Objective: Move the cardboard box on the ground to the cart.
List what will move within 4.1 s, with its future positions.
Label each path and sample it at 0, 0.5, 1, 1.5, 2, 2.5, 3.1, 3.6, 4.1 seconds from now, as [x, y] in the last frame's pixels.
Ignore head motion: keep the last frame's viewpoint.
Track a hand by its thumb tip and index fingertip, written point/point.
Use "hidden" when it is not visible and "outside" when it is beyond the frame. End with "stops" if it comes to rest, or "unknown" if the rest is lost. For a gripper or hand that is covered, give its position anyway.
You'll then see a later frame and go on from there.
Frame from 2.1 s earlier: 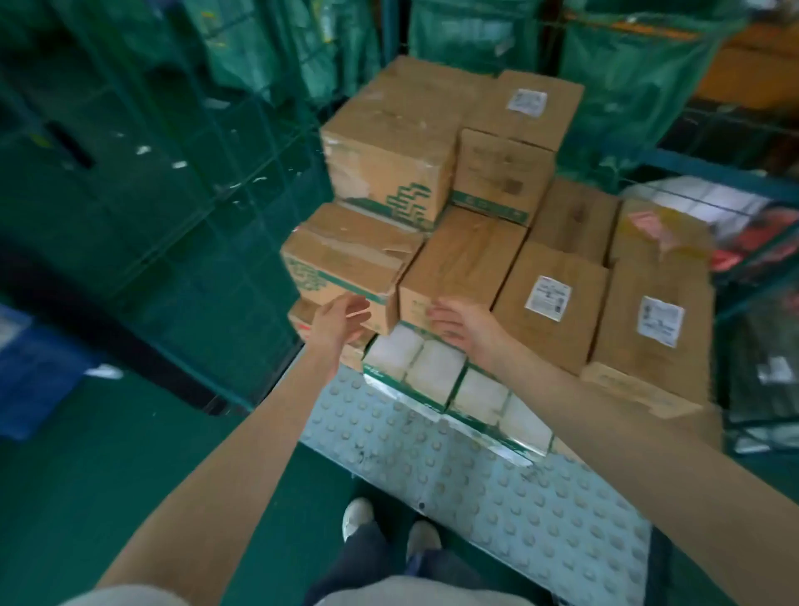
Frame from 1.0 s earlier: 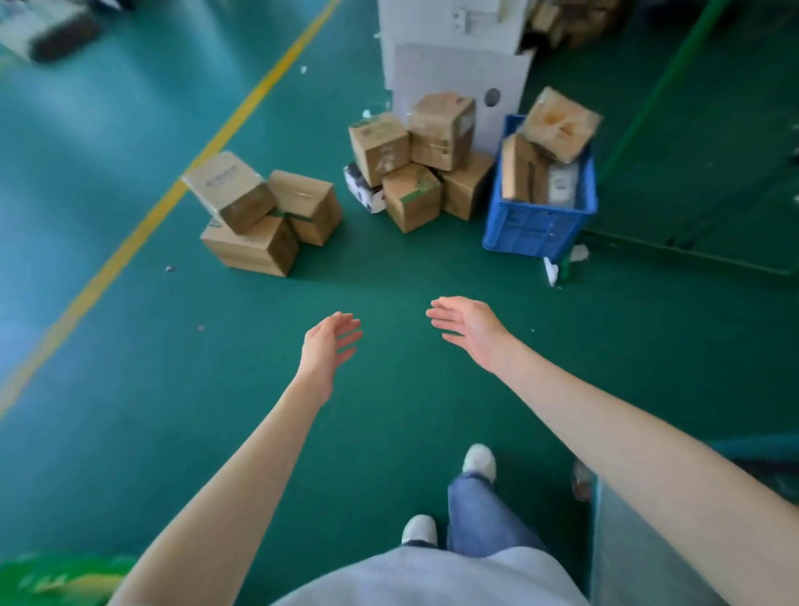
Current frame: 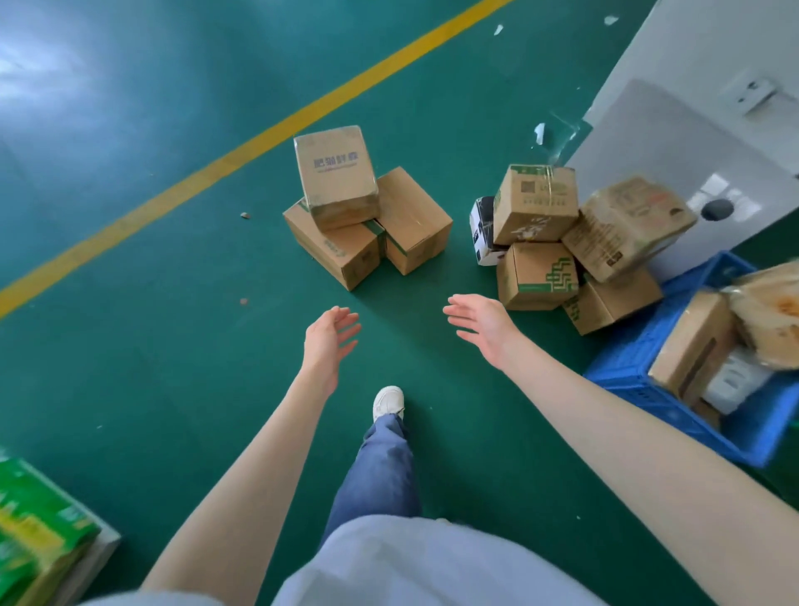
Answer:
plain taped cardboard box: [412, 219] [412, 219] [412, 219] [412, 219] [421, 218] [461, 202] [420, 203] [362, 356] outside
left hand: [336, 311]/[352, 312] [368, 187]/[381, 194] [410, 187]/[414, 193] [415, 241]/[386, 246] [423, 224]/[410, 227] [440, 167]/[431, 176] [414, 162]/[388, 193] [360, 374]/[343, 398] outside
right hand: [453, 298]/[446, 302] [462, 168]/[454, 174] [477, 156]/[474, 162] [439, 217]/[448, 212] [449, 211]/[454, 214] [484, 160]/[490, 172] [445, 147]/[452, 160] [352, 302]/[358, 297] [260, 604]/[267, 567]

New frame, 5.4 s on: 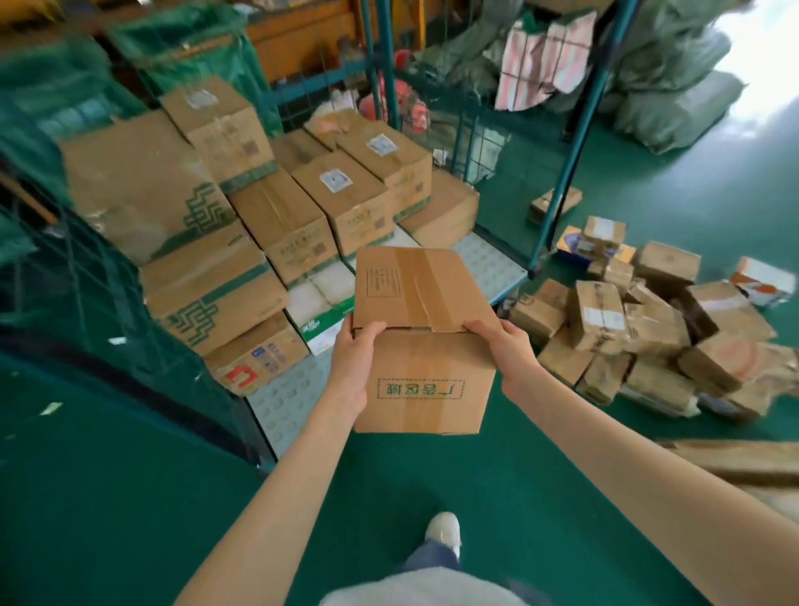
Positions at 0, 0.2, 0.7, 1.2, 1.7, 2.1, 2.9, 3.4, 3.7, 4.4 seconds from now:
plain taped cardboard box: [422, 337] [406, 282] [387, 171] [337, 134] [307, 130] [294, 120] [285, 129] [279, 131] stops
left hand: [383, 319]/[377, 307] [368, 250]/[364, 244] [358, 145]/[335, 153] [323, 127]/[300, 124] [290, 112]/[272, 120] [270, 93]/[255, 104] [281, 141]/[282, 151] [300, 128]/[302, 139] [314, 145]/[319, 150] [319, 282]/[315, 282]
right hand: [465, 318]/[474, 320] [444, 247]/[453, 254] [423, 129]/[431, 128] [377, 119]/[380, 110] [323, 115]/[340, 100] [307, 95]/[315, 77] [310, 100]/[323, 104] [343, 107]/[345, 118] [352, 118]/[351, 131] [327, 236]/[333, 249]

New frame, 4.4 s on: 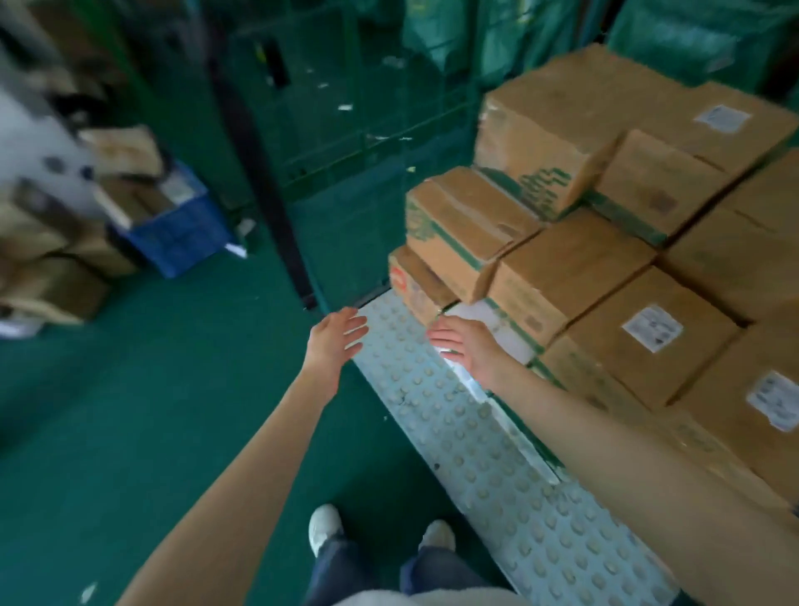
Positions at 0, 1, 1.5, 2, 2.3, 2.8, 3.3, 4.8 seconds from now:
left hand: [348, 317]/[361, 314] outside outside outside outside outside outside outside
right hand: [438, 320]/[427, 331] outside outside outside outside outside outside outside

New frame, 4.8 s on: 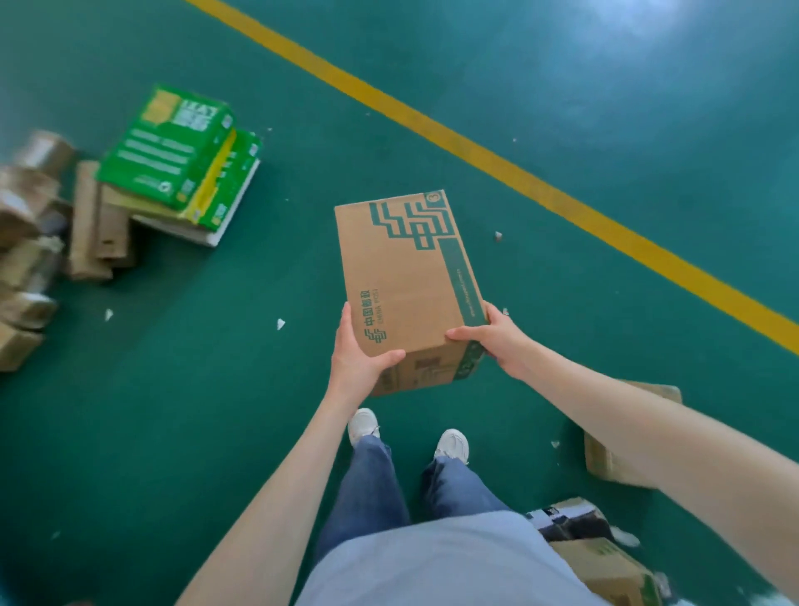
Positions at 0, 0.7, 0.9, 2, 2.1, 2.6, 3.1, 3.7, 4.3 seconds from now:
cardboard box with green postal pattern: [409, 290] [53, 367] outside outside outside outside outside outside outside
left hand: [403, 354]/[346, 303] [47, 429]/outside outside outside outside outside outside outside outside
right hand: [445, 338]/[458, 310] [88, 377]/[98, 341] outside outside outside outside outside outside outside

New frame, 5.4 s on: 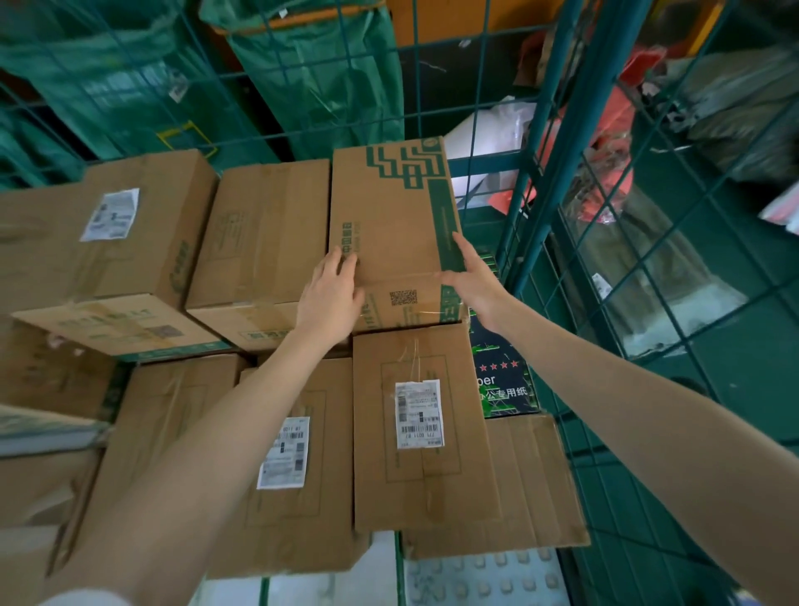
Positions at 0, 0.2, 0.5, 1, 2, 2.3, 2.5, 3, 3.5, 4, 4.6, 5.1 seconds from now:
cardboard box with green postal pattern: [395, 231] [399, 232] [410, 240] stops
left hand: [357, 286]/[350, 250] [369, 288]/[351, 263] [302, 343]/[315, 339] outside unknown
right hand: [440, 279]/[454, 235] [449, 286]/[459, 252] [427, 351]/[424, 343] outside unknown

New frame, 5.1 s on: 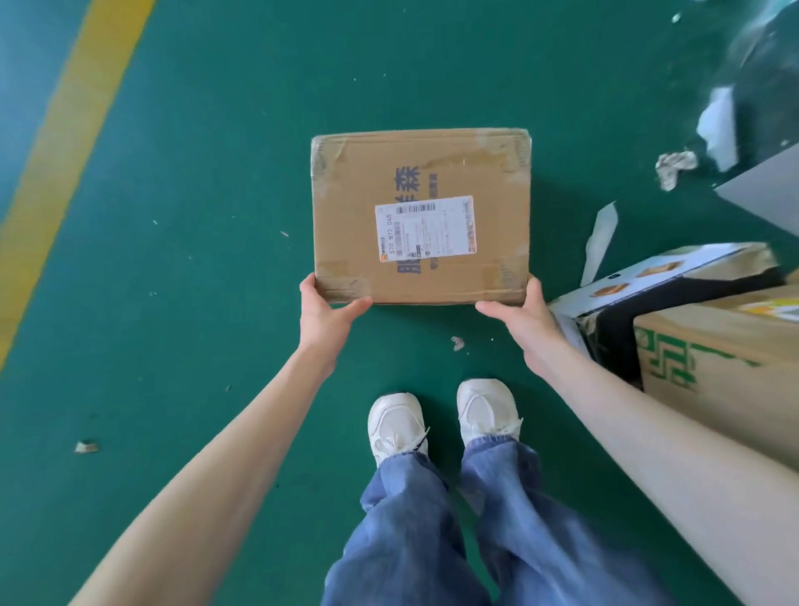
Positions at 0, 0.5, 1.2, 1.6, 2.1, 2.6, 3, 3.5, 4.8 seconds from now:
cardboard box with blue lettering and white label: [422, 217] [499, 247] hidden hidden hidden hidden hidden hidden hidden
left hand: [370, 298]/[325, 277] [234, 222]/[89, 153] unknown
right hand: [477, 302]/[512, 277] outside unknown

